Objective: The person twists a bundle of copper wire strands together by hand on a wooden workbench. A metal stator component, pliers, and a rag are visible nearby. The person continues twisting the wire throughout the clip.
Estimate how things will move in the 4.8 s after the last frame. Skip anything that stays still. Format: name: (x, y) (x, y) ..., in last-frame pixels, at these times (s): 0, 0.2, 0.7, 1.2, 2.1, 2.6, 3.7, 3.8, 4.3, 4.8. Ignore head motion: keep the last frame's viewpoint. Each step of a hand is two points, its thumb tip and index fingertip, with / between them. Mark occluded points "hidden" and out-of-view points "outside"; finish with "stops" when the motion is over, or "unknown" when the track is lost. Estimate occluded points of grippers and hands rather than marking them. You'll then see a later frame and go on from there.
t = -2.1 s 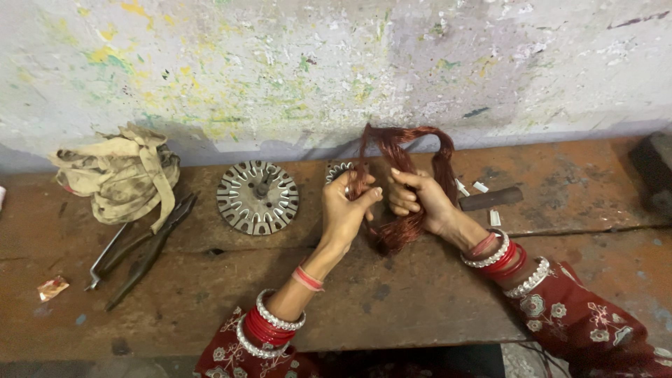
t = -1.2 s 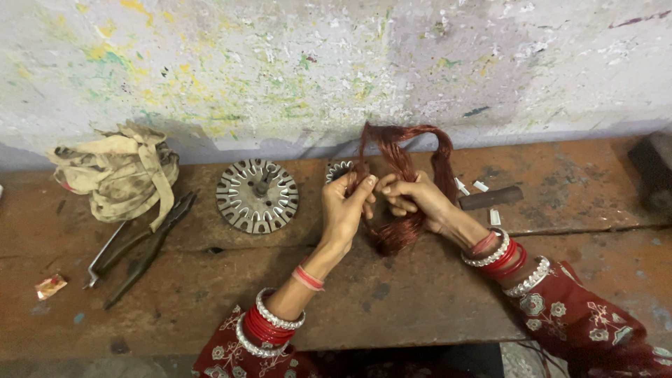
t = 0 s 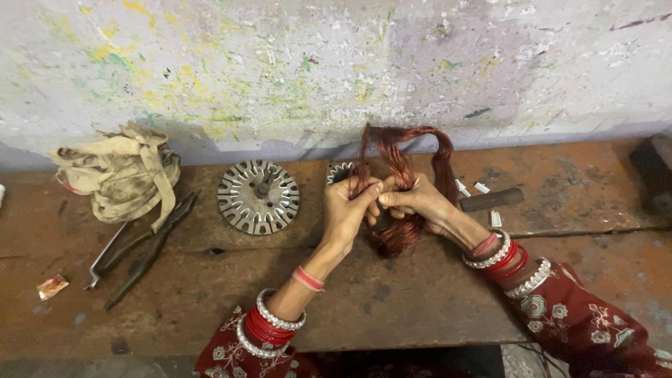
right hand: (381, 197)/(381, 197) (385, 187)/(380, 193) (389, 181)/(387, 183) (395, 171)/(387, 183) (386, 191)/(382, 192) (397, 172)/(390, 175) (402, 168)/(398, 174) (405, 166)/(398, 174) (387, 180)/(386, 187) (399, 167)/(396, 179)

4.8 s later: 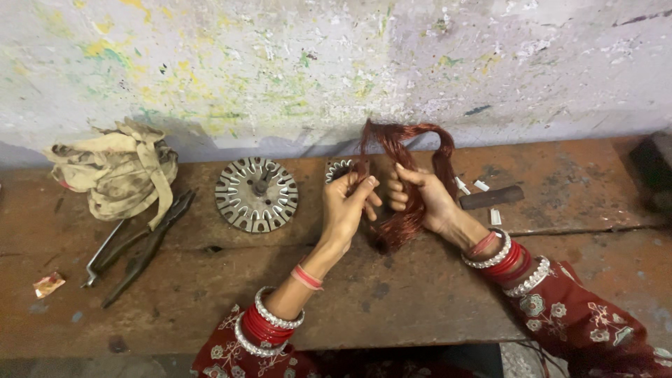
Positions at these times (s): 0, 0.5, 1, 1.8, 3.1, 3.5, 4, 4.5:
right hand: (399, 164)/(396, 177) (399, 162)/(395, 175) (385, 175)/(384, 182) (388, 173)/(384, 182) (385, 178)/(386, 182) (389, 178)/(393, 182) (405, 169)/(398, 175) (400, 165)/(400, 179)

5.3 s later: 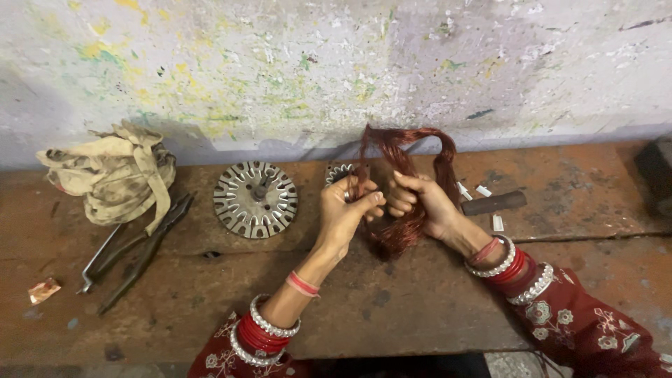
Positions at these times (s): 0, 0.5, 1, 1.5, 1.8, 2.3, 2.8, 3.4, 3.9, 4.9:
left hand: (379, 194)/(375, 188) (379, 193)/(377, 191) (377, 191)/(379, 188) (380, 193)/(382, 193) (379, 193)/(381, 192) (361, 180)/(366, 182) (367, 187)/(368, 183) (380, 192)/(375, 182) (373, 189)/(373, 182) (365, 180)/(369, 182)
right hand: (395, 170)/(399, 187) (402, 168)/(396, 182) (394, 168)/(404, 189) (388, 175)/(399, 188) (392, 174)/(391, 188) (400, 166)/(397, 183) (401, 166)/(394, 183) (390, 178)/(392, 186) (391, 177)/(391, 189) (409, 164)/(404, 176)

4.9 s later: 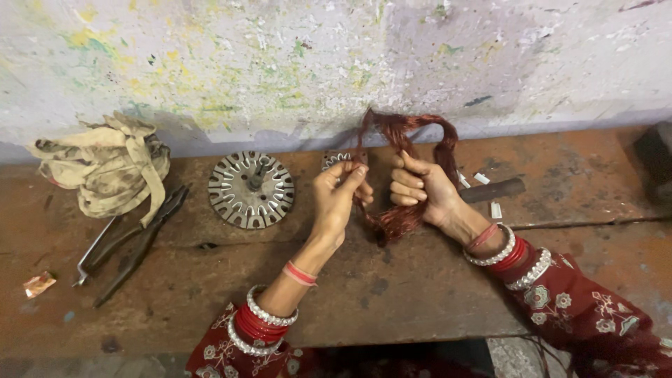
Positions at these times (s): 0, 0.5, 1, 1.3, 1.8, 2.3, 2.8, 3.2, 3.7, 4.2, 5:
left hand: (363, 168)/(366, 171) (364, 171)/(367, 174) (367, 179)/(370, 171) (377, 184)/(374, 173) (384, 191)/(371, 182) (376, 185)/(365, 176) (375, 185)/(368, 175) (382, 190)/(370, 175) (386, 192)/(372, 160) (371, 175)/(373, 171) (370, 176)/(371, 179)
right hand: (407, 152)/(402, 165) (403, 155)/(396, 167) (401, 158)/(401, 170) (393, 164)/(403, 175) (382, 174)/(380, 177) (388, 168)/(385, 177) (398, 156)/(394, 171) (393, 162)/(390, 174) (383, 174)/(380, 174) (390, 166)/(402, 178) (392, 164)/(404, 177)

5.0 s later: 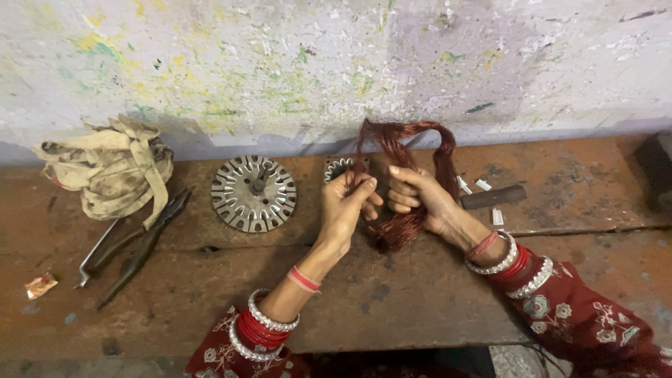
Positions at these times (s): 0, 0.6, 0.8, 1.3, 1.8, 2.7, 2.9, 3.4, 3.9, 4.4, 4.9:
left hand: (372, 180)/(373, 183) (370, 178)/(374, 181) (364, 174)/(369, 177) (361, 175)/(367, 176) (374, 182)/(375, 183) (377, 186)/(378, 188) (377, 187)/(377, 188) (387, 198)/(388, 200) (385, 189)/(385, 192) (378, 186)/(380, 188) (376, 186)/(378, 189)
right hand: (394, 168)/(406, 182) (390, 169)/(392, 180) (395, 167)/(390, 173) (402, 160)/(397, 174) (389, 176)/(383, 178) (390, 173)/(386, 180) (387, 172)/(386, 182) (385, 180)/(378, 180) (386, 174)/(381, 184) (389, 173)/(384, 180) (391, 168)/(383, 178)

